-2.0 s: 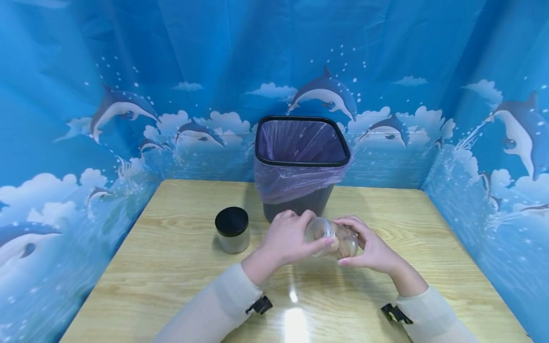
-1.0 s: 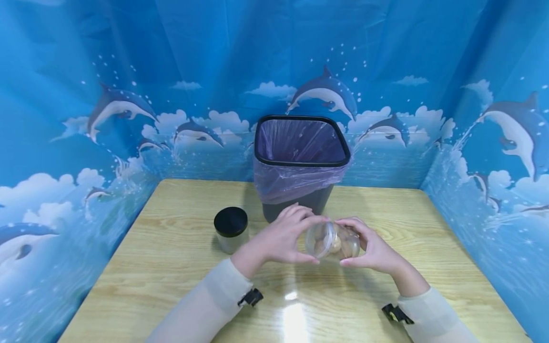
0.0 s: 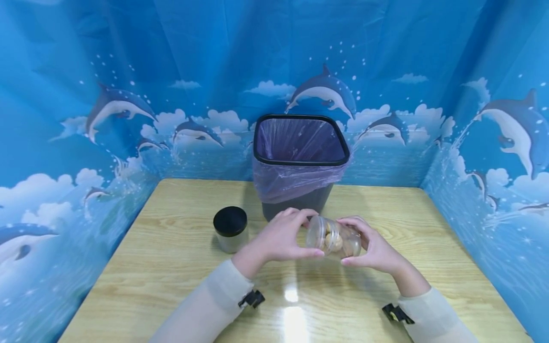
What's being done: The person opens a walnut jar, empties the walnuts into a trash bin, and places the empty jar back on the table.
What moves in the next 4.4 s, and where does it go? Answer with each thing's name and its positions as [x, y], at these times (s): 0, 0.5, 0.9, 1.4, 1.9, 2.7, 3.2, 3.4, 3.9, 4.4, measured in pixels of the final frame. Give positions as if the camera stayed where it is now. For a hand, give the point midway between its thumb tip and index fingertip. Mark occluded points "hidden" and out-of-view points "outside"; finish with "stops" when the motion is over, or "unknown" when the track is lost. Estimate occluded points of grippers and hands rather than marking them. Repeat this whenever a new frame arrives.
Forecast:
clear round jar lid: [315, 234] [309, 235] [304, 239] [298, 245] [297, 252] [291, 257] [292, 260] stops
left hand: [319, 233] [313, 233] [307, 238] [302, 246] [299, 253] [293, 254] [289, 258] [287, 259] [284, 261] [282, 261]

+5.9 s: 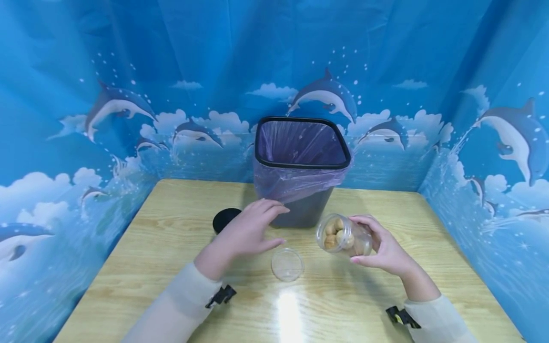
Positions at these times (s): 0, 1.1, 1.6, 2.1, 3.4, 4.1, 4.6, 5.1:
clear plastic jar: [344, 235] [346, 234] [347, 232] [352, 226] [370, 184] [373, 152] [365, 137] [362, 133]
bunch of walnuts: [341, 237] [344, 235] [344, 233] [348, 226] [368, 181] [370, 152] [363, 139] [360, 135]
left hand: [286, 226] [277, 167] stops
right hand: [352, 239] [354, 238] [355, 236] [361, 229] [378, 186] [379, 153] [369, 135] [363, 130]

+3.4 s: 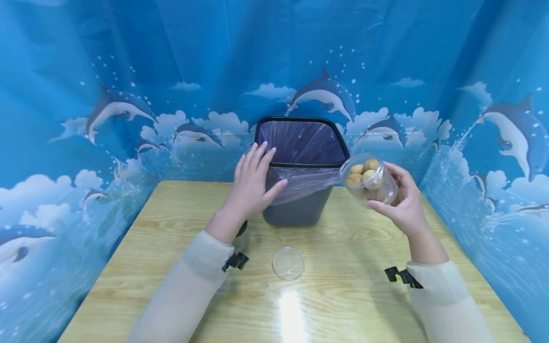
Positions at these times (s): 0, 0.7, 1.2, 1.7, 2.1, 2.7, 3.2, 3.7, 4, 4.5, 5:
clear plastic jar: [369, 181] [371, 150] [363, 135] [360, 131] [357, 132] [352, 133] [351, 133] [348, 133] [345, 135] [341, 136] [338, 137]
bunch of walnuts: [366, 178] [368, 150] [361, 137] [358, 133] [356, 134] [351, 135] [351, 134] [348, 135] [345, 136] [341, 136] [338, 138]
right hand: [377, 184] [378, 151] [367, 133] [361, 129] [357, 130] [351, 131] [349, 131] [346, 132] [345, 134] [342, 135] [338, 136]

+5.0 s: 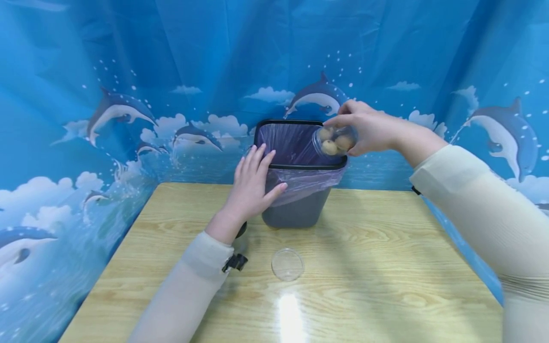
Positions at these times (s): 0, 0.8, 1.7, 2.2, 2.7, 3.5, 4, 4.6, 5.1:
clear plastic jar: [335, 139] [330, 136] [333, 142] [333, 135] [336, 141] [334, 128] [340, 138] stops
bunch of walnuts: [335, 140] [330, 137] [315, 161] hidden hidden hidden hidden hidden hidden

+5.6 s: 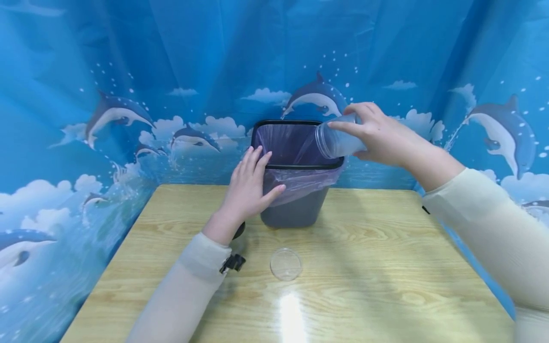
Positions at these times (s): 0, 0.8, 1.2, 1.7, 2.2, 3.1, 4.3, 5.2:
clear plastic jar: [341, 137] [356, 144] [362, 155] [366, 167] [365, 186] [356, 208] [349, 226] [348, 228]
right hand: [343, 142] [357, 152] [361, 162] [366, 175] [369, 193] [362, 214] [356, 232] [354, 235]

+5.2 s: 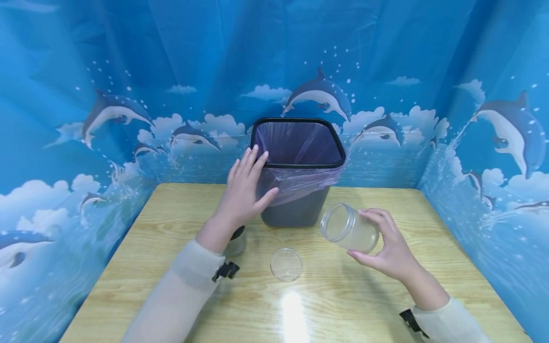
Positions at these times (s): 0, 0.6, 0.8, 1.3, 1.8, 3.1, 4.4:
clear plastic jar: [349, 228] [348, 229] [347, 231] [347, 233] [345, 235] [340, 239] [339, 242]
clear round jar lid: [286, 265] [286, 265] [286, 265] [286, 265] [286, 265] [288, 264] [290, 252]
left hand: [272, 171] [274, 188] [276, 198] [280, 218] [287, 237] [288, 264] [290, 250]
right hand: [356, 235] [354, 236] [354, 236] [353, 239] [351, 241] [346, 245] [344, 247]

